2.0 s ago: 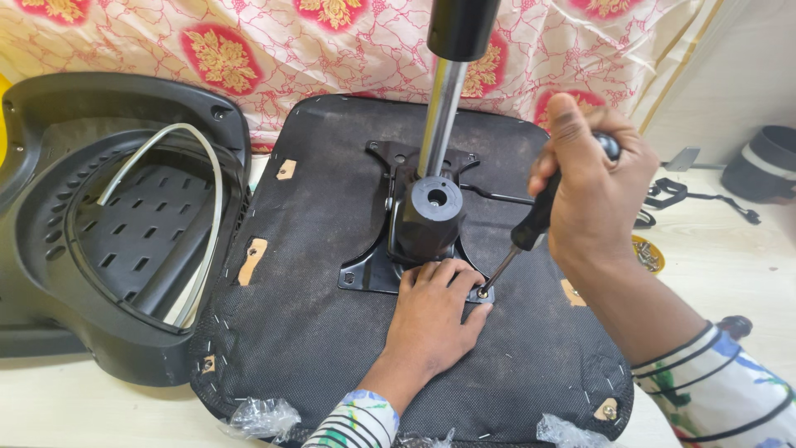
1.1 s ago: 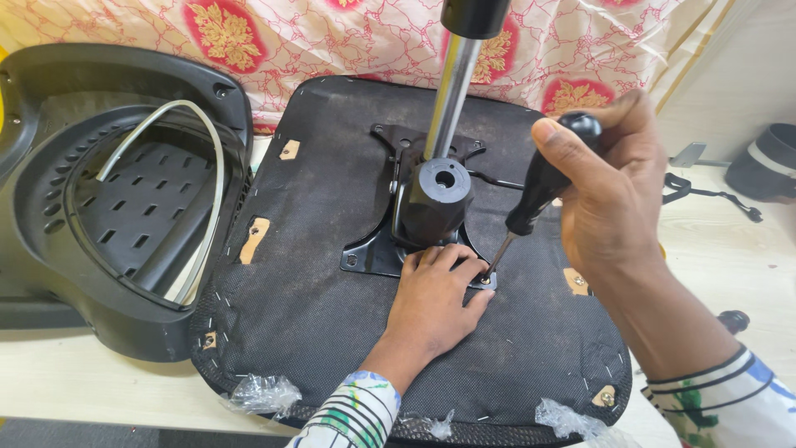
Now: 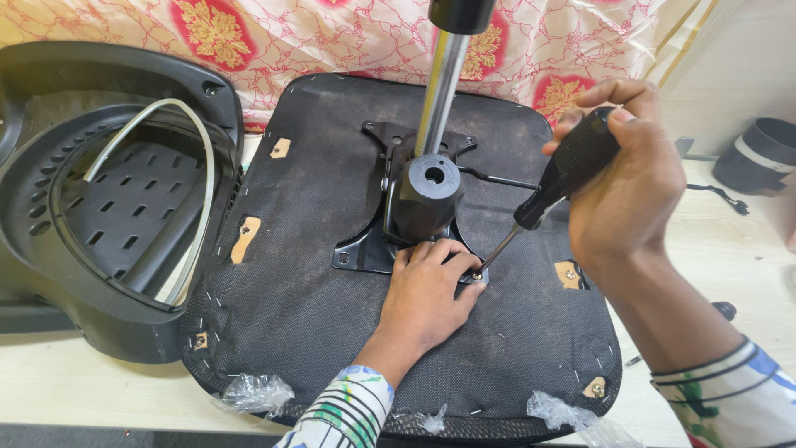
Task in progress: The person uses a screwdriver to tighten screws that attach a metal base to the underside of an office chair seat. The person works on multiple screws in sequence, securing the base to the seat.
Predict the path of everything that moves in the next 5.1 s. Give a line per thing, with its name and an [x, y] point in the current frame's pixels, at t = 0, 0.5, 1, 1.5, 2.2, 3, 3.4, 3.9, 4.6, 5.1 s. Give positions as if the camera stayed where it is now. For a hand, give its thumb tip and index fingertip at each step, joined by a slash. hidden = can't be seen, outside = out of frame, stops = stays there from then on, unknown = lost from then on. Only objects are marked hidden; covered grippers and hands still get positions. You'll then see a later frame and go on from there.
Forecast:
black-handled screwdriver: [544, 199] [539, 200] [533, 200] [548, 205] [541, 192] [538, 194] [544, 202] [545, 204] [549, 204] [565, 202]
silver screw: [478, 275] [479, 276] [479, 278] [482, 277] [480, 279] [476, 277] [478, 277] [482, 278] [493, 277] [511, 273]
left hand: [483, 289]/[476, 268] [482, 287]/[476, 267] [481, 285]/[477, 267] [481, 286]/[478, 269] [480, 286]/[476, 268] [478, 285]/[474, 269] [480, 286]/[470, 250] stops
right hand: [627, 117]/[603, 104] [610, 119]/[565, 111] [558, 119]/[574, 113] [595, 106]/[589, 126] [613, 121]/[570, 104] [566, 169]/[562, 124] [568, 178]/[583, 152] [548, 197]/[548, 141] [567, 214]/[550, 154] [579, 210]/[597, 173]

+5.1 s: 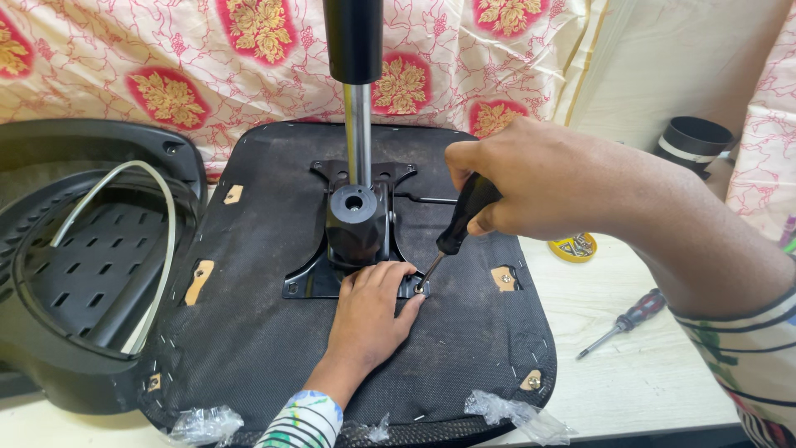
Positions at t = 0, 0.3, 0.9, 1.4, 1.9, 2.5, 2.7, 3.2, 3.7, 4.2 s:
black-handled screwdriver: [460, 224] [450, 231] [446, 237] [454, 233] [447, 232] [440, 229] [435, 231] [457, 230] [447, 225] [446, 227]
silver screw: [419, 289] [411, 292] [407, 293] stops
left hand: [421, 299]/[410, 272] [413, 300]/[404, 271] [413, 308]/[382, 270] [412, 306]/[388, 274] stops
right hand: [470, 230]/[485, 198] [459, 234]/[468, 199] [436, 212]/[483, 205] [457, 240]/[470, 195] [453, 235]/[467, 202] [441, 220]/[456, 195] [435, 213]/[453, 194] [457, 229]/[465, 179] [436, 208]/[471, 179] [447, 229]/[444, 176]

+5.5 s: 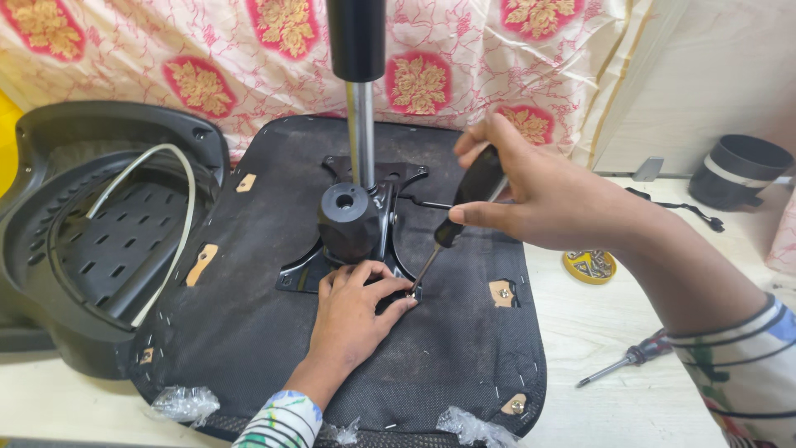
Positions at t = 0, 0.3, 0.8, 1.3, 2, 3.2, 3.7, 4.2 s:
black-handled screwdriver: [455, 220] [451, 220] [459, 214] [465, 213] [425, 187] [409, 210] [404, 215] [407, 218]
silver screw: [410, 295] [412, 294] [411, 293] [315, 263] [147, 210] stops
left hand: [414, 303]/[409, 287] [415, 304]/[411, 285] [411, 305]/[406, 286] [434, 257]/[425, 227] [431, 202]/[420, 220] [419, 221]/[413, 237] [416, 222]/[411, 238] [414, 228]/[407, 238]
right hand: [452, 211]/[469, 154] [450, 214]/[462, 170] [449, 181]/[497, 166] [489, 168]/[503, 173] [500, 179]/[498, 177] [485, 178]/[490, 166] [469, 193]/[474, 182] [472, 201]/[471, 193]

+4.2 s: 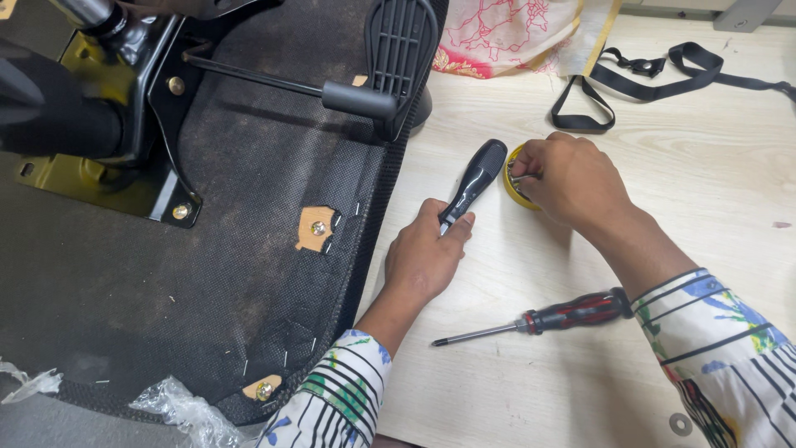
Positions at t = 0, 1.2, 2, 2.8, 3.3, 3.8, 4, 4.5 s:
black-handled screwdriver: [459, 205] [503, 206] [421, 218] [407, 182] [412, 181] [396, 195] [393, 197] [390, 206]
silver screw: hidden [551, 150] [461, 222] [434, 206] [433, 204] [419, 211] [416, 209] [410, 215]
left hand: [470, 217]/[457, 226] [525, 215]/[510, 242] [422, 243]/[410, 221] [412, 214]/[411, 185] [412, 216]/[417, 193] [395, 224]/[394, 198] stops
right hand: [524, 184]/[522, 174] [527, 166]/[521, 145] [454, 225]/[455, 214] [449, 202]/[443, 184] [438, 212]/[436, 193] [416, 222]/[420, 203] [412, 218]/[422, 209] [410, 227]/[418, 215]

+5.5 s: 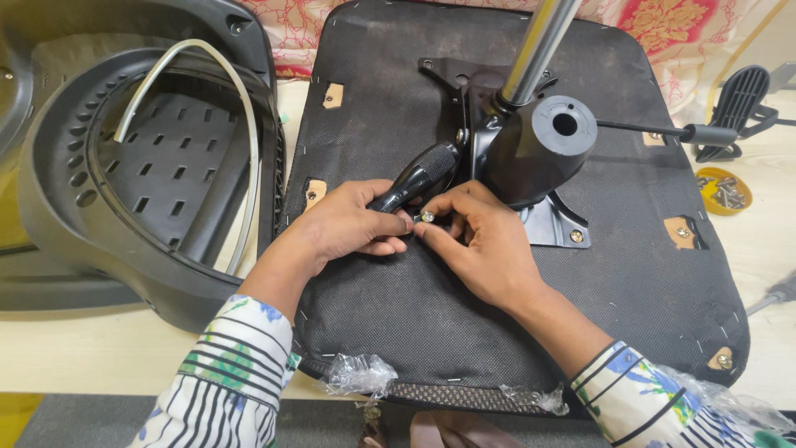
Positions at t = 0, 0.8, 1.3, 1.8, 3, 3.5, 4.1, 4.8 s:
black-handled screwdriver: [398, 194] [396, 212] [401, 218] [401, 219] [407, 222] stops
silver screw: [427, 217] [428, 228] [429, 238] stops
left hand: [410, 223]/[416, 216] [412, 238]/[416, 221] [417, 242]/[419, 232] [416, 242]/[419, 231] stops
right hand: [426, 231]/[428, 214] [431, 242]/[431, 229] [435, 253]/[436, 236] [431, 253]/[434, 238] stops

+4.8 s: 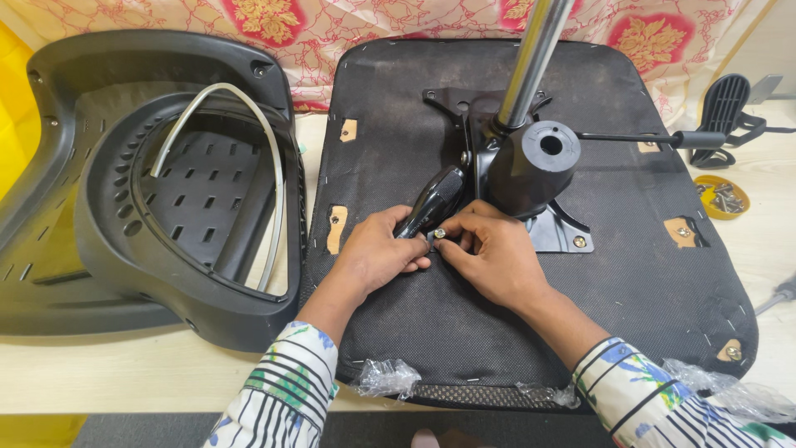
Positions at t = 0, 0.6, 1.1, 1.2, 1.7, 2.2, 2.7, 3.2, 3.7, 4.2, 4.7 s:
black-handled screwdriver: [418, 218] [417, 219] [417, 218] [417, 218] [416, 218] [416, 218] [425, 209] [501, 125] [525, 128] [519, 127] [507, 129]
left hand: [426, 242]/[428, 224] [427, 241]/[428, 223] [427, 240]/[426, 223] [426, 240]/[427, 223] [427, 240]/[425, 222] [426, 239]/[426, 223] [435, 232]/[433, 203] [460, 235]/[402, 165] [451, 246]/[433, 212] [455, 239]/[439, 231] [456, 238]/[440, 232]
right hand: [443, 246]/[442, 233] [443, 246]/[444, 232] [444, 246]/[443, 231] [444, 246]/[444, 232] [441, 240]/[442, 225] [441, 239]/[442, 226] [446, 222]/[448, 206] [519, 122]/[540, 84] [536, 100]/[570, 59] [523, 108]/[567, 71] [503, 108]/[546, 70]

